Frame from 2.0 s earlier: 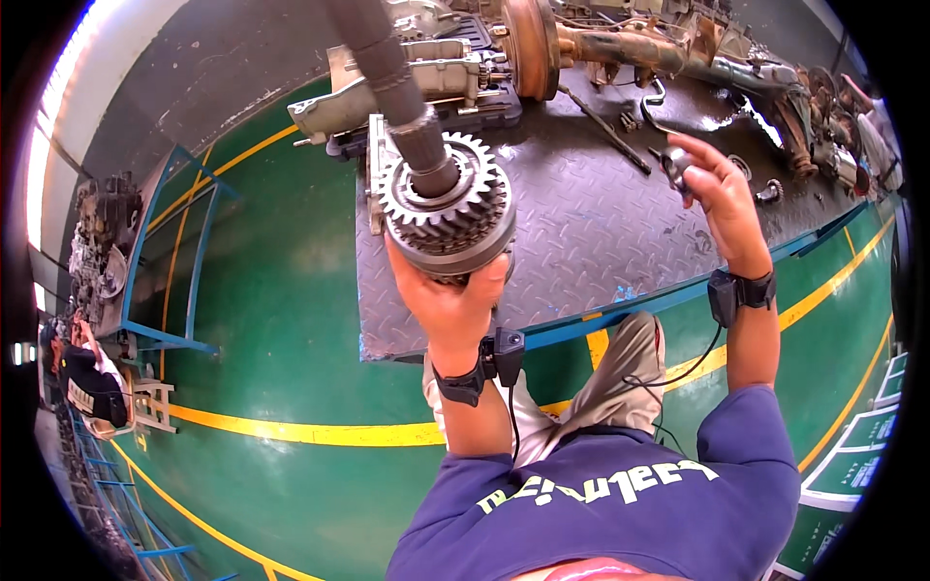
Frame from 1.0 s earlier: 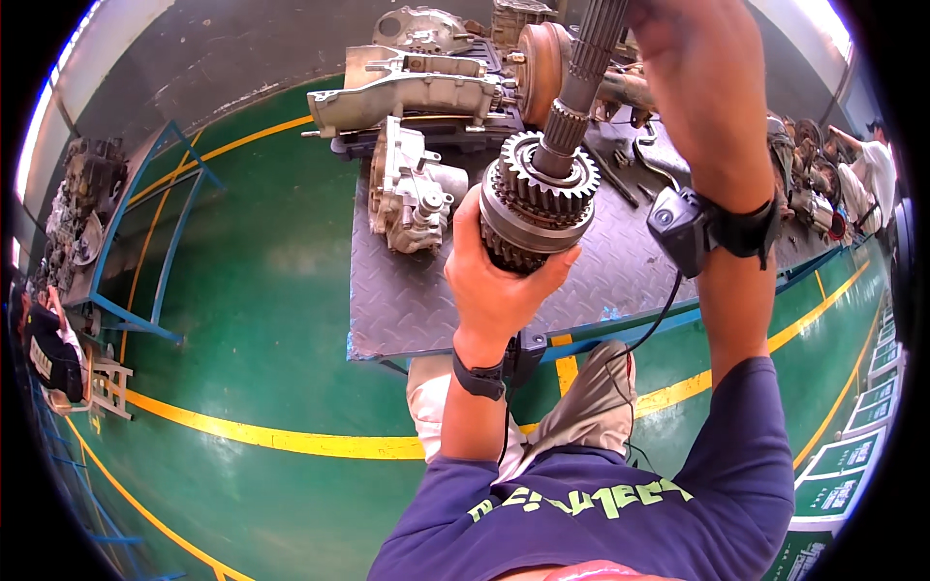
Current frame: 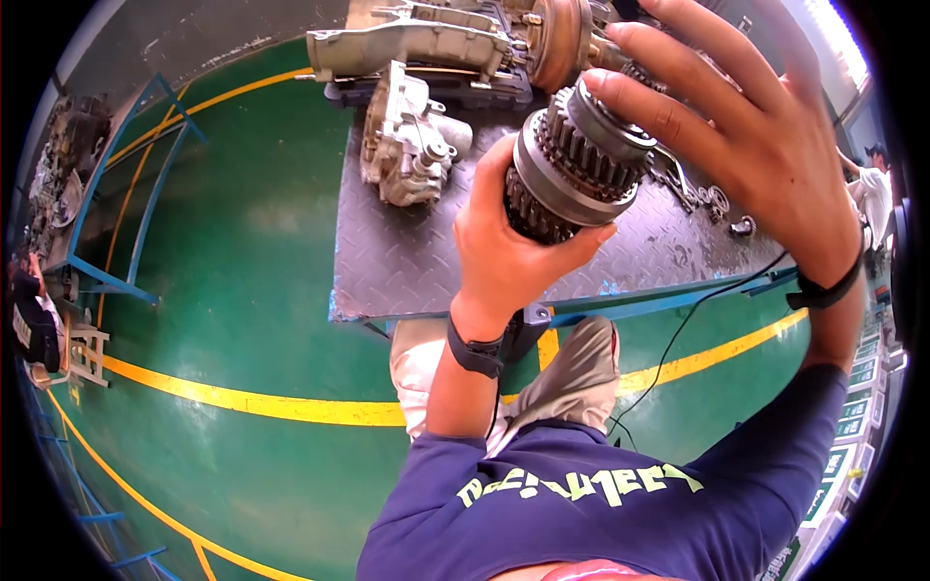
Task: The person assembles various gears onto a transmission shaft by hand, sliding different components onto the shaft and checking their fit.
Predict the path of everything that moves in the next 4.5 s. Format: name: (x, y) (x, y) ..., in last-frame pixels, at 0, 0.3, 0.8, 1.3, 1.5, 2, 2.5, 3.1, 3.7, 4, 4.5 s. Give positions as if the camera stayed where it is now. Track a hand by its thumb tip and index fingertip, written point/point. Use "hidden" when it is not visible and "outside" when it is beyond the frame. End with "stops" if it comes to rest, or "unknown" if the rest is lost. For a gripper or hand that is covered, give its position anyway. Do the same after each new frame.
long transmission shaft with gears: (593, 145) (654, 181) (642, 252) (624, 252) stops
short input shaft with helical gear: hidden hidden (563, 263) (551, 255) (549, 258) (544, 260) (543, 253) (544, 261) (505, 254) (498, 251) (486, 248)
small steel bearing collar: (612, 119) (681, 165) hidden hidden hidden hidden hidden hidden hidden hidden hidden
left hand: (605, 225)/(527, 133) (639, 240)/(596, 149) (621, 281)/(614, 220) (601, 284)/(595, 219) (568, 292)/(558, 215) (550, 284)/(556, 225) (564, 294)/(587, 219) (561, 286)/(582, 222) (521, 265)/(518, 222) (516, 259)/(517, 214) (502, 266)/(499, 219)
right hand: (656, 129)/(611, 95) (725, 159)/(688, 123) (663, 260)/(666, 236) (643, 262)/(647, 239) (646, 267)/(651, 244) (654, 237)/(650, 242) (664, 235)/(655, 243) stops

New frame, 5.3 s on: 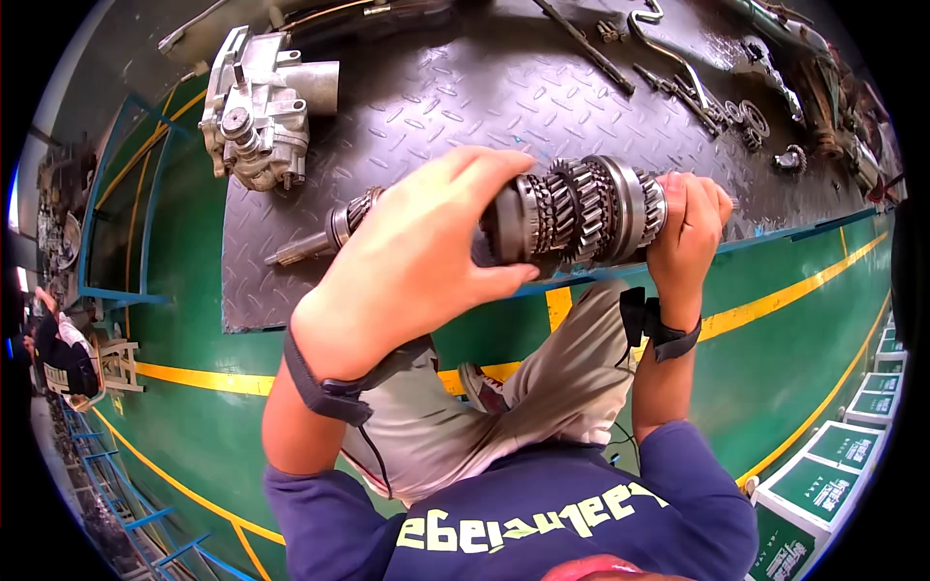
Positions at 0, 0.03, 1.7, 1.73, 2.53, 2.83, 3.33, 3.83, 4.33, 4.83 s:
long transmission shaft with gears: (603, 209) (602, 208) (636, 203) (636, 204) (674, 208) (639, 214) (601, 217) (586, 219) (592, 219) (602, 212)
steel synchronizer sleeve ring: (511, 221) (508, 219) (510, 219) (511, 220) (508, 232) (504, 231) (496, 224) (480, 222) (493, 223) (500, 218)
left hand: (514, 261)/(525, 156) (507, 260)/(518, 155) (502, 271)/(484, 143) (499, 273)/(493, 147) (477, 264)/(528, 190) (474, 265)/(501, 207) (464, 274)/(481, 207) (472, 272)/(472, 203) (492, 292)/(486, 162) (491, 279)/(511, 165)
right hand: (671, 171)/(661, 187) (672, 170)/(661, 185) (682, 175)/(672, 180) (682, 176)/(673, 180) (696, 179)/(688, 178) (688, 176)/(676, 184) (674, 173)/(663, 190) stops

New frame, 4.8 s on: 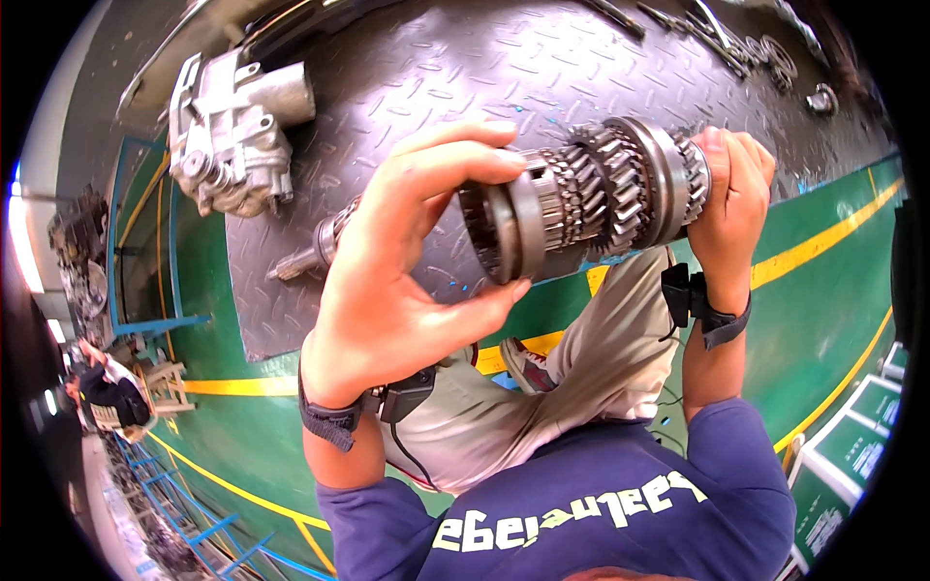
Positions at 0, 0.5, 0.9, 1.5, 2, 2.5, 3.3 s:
long transmission shaft with gears: (632, 183) (722, 173) (754, 183) (748, 177) (762, 173) (760, 162) (776, 181)
steel synchronizer sleeve ring: (504, 221) (525, 225) (516, 223) (513, 209) (517, 214) (442, 228) (526, 217)
left hand: (505, 286)/(504, 157) (544, 288)/(531, 146) (539, 285)/(503, 147) (527, 270)/(497, 144) (537, 273)/(497, 126) (473, 303)/(419, 139) (558, 295)/(526, 109)
right hand: (707, 132)/(696, 145) (743, 135)/(726, 147) (760, 144)/(739, 149) (757, 141)/(728, 145) (759, 140)/(733, 150) (759, 144)/(732, 149) (767, 143)/(737, 149)

